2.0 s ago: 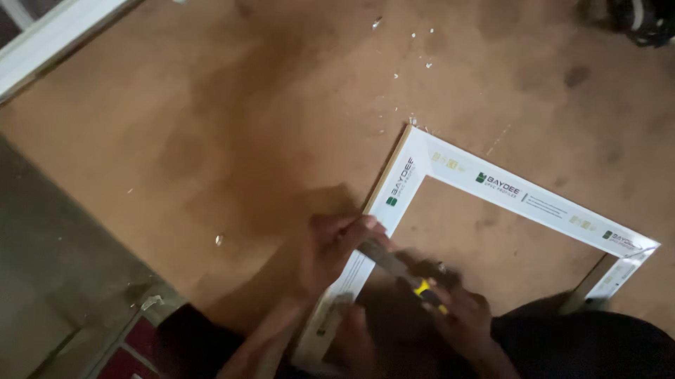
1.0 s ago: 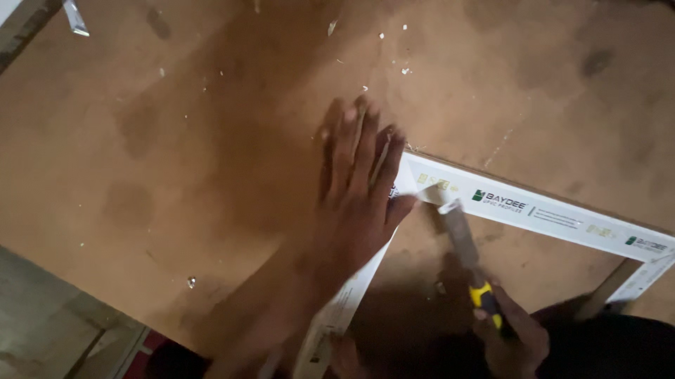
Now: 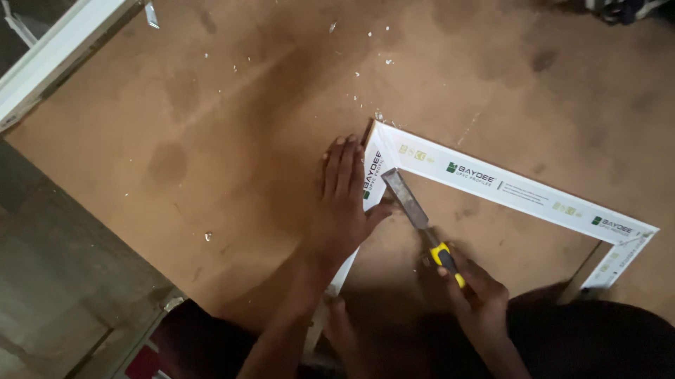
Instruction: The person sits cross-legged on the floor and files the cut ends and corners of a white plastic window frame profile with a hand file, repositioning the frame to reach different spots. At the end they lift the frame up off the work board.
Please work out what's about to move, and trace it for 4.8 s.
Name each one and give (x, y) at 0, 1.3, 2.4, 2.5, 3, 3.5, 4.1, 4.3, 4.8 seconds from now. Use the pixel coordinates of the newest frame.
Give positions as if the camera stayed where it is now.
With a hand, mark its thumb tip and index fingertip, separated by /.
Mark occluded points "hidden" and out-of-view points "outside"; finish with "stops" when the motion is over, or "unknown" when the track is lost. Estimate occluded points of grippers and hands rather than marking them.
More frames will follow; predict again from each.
white plastic window frame: (504, 187) (504, 187) (635, 164) outside hidden (493, 60) (548, 155) (539, 152) (551, 217)
chisel with yellow and black handle: (430, 235) (409, 164) outside outside outside outside outside outside (448, 358)
left hand: (394, 210)/(357, 149) (377, 170)/(348, 122) (415, 122)/(421, 44) (409, 147)/(373, 61) outside (254, 242)/(207, 234) (336, 280)/(309, 246) (327, 286)/(301, 270) outside/(381, 353)
right hand: (444, 272)/(452, 247) (420, 181)/(403, 185) outside outside outside outside outside outside outside/(486, 357)

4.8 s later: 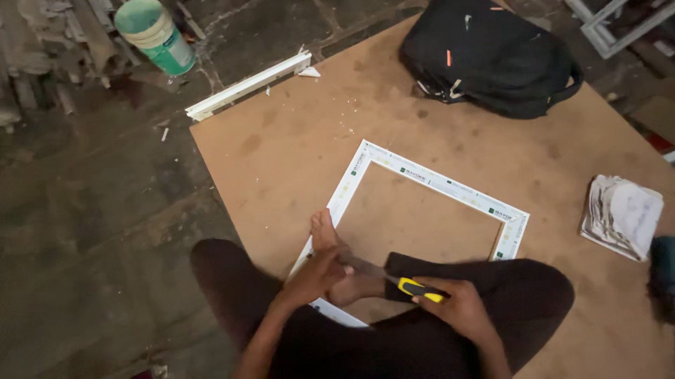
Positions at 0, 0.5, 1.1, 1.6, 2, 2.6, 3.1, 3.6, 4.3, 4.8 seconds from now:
chisel with yellow and black handle: (394, 280) (418, 277) (429, 232) (414, 129) (411, 130) (413, 144) (405, 123) (400, 121) (402, 146) (463, 214)
left hand: (346, 272)/(347, 257) (374, 294)/(380, 291) (367, 242)/(356, 225) (360, 219)/(341, 191) (361, 218)/(343, 190) (361, 218)/(342, 190) (361, 218)/(343, 190) (362, 219)/(344, 191) (362, 218)/(343, 190) (362, 176)/(360, 175)
right hand: (419, 301)/(420, 280) (397, 281)/(399, 271) (392, 240)/(394, 237) (387, 148)/(387, 148) (386, 149)/(387, 149) (386, 164)/(393, 163) (380, 145)/(379, 145) (376, 143)/(375, 142) (376, 157)/(376, 159) (429, 227)/(429, 224)

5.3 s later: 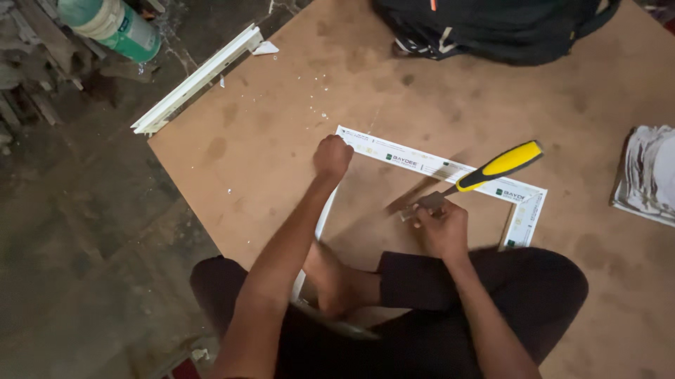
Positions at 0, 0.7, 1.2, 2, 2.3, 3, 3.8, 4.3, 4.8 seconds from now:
chisel with yellow and black handle: (464, 184) (461, 186) (454, 185) (452, 182) stops
left hand: (346, 147)/(341, 148) (312, 111)/(305, 93) (332, 129)/(330, 128) (337, 126)/(337, 127) (336, 121)/(340, 114) (337, 125)/(339, 125) (339, 128)/(338, 130) (338, 126)/(339, 130) (339, 136)/(340, 129)

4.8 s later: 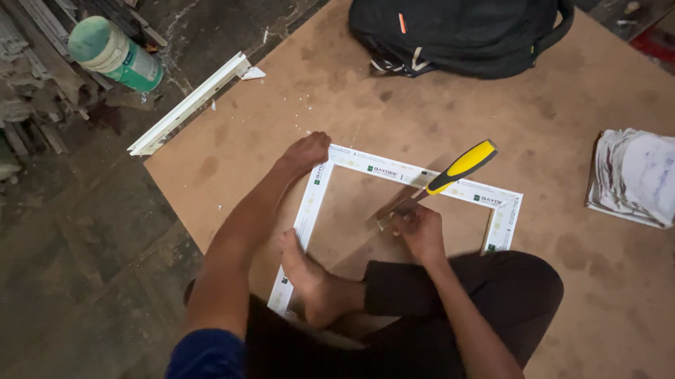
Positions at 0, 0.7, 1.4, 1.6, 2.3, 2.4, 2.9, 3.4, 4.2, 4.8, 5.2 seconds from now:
chisel with yellow and black handle: (432, 187) (428, 204) (369, 229) (373, 211) (363, 208) (363, 208) (356, 204) (348, 177) (358, 198) stops
left hand: (326, 152)/(327, 146) (344, 262)/(348, 257) (344, 201)/(343, 209) (338, 172)/(332, 157) (346, 180)/(321, 164) (346, 180)/(321, 164) (341, 176)/(322, 164) (336, 171)/(324, 163) (348, 179)/(325, 163) stops
right hand: (394, 217)/(394, 214) (385, 224)/(385, 224) (376, 249)/(382, 219) (383, 237)/(387, 215) (375, 231)/(375, 210) (373, 231)/(374, 210) (365, 224)/(368, 203) (354, 196)/(359, 180) (369, 221)/(371, 201) (368, 218)/(369, 199) (364, 216)/(367, 197)

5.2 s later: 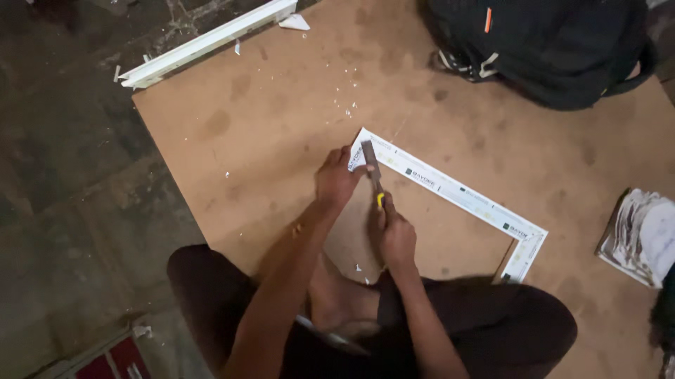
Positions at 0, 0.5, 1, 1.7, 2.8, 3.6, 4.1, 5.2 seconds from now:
chisel with yellow and black handle: (378, 188) (377, 185) (377, 183) (381, 186) (417, 231) (396, 221) (396, 214) (395, 208)
left hand: (371, 169)/(349, 146) (372, 169)/(350, 147) (371, 168)/(352, 146) (377, 179)/(353, 148) (370, 135)/(353, 143) (379, 185)/(355, 160) (380, 183)/(356, 171) (379, 178)/(354, 166)
right hand: (382, 214)/(389, 194) (381, 209)/(388, 191) (380, 206)/(388, 188) (383, 206)/(390, 187) (421, 258)/(421, 244) (403, 246)/(410, 228) (402, 237)/(407, 218) (402, 236)/(405, 213)

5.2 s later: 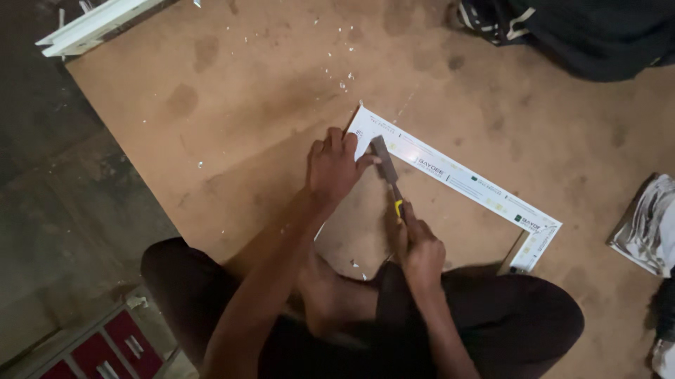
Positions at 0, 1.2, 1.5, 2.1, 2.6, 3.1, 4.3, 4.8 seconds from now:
chisel with yellow and black handle: (395, 194) (396, 194) (388, 194) (383, 195) (379, 187) (377, 185) (371, 173) (370, 170)
right hand: (403, 225)/(407, 200) (401, 219)/(409, 197) (396, 222)/(403, 203) (390, 223)/(397, 203) (388, 217)/(394, 197) (387, 214)/(392, 193) (380, 209)/(386, 191) (378, 202)/(384, 184)

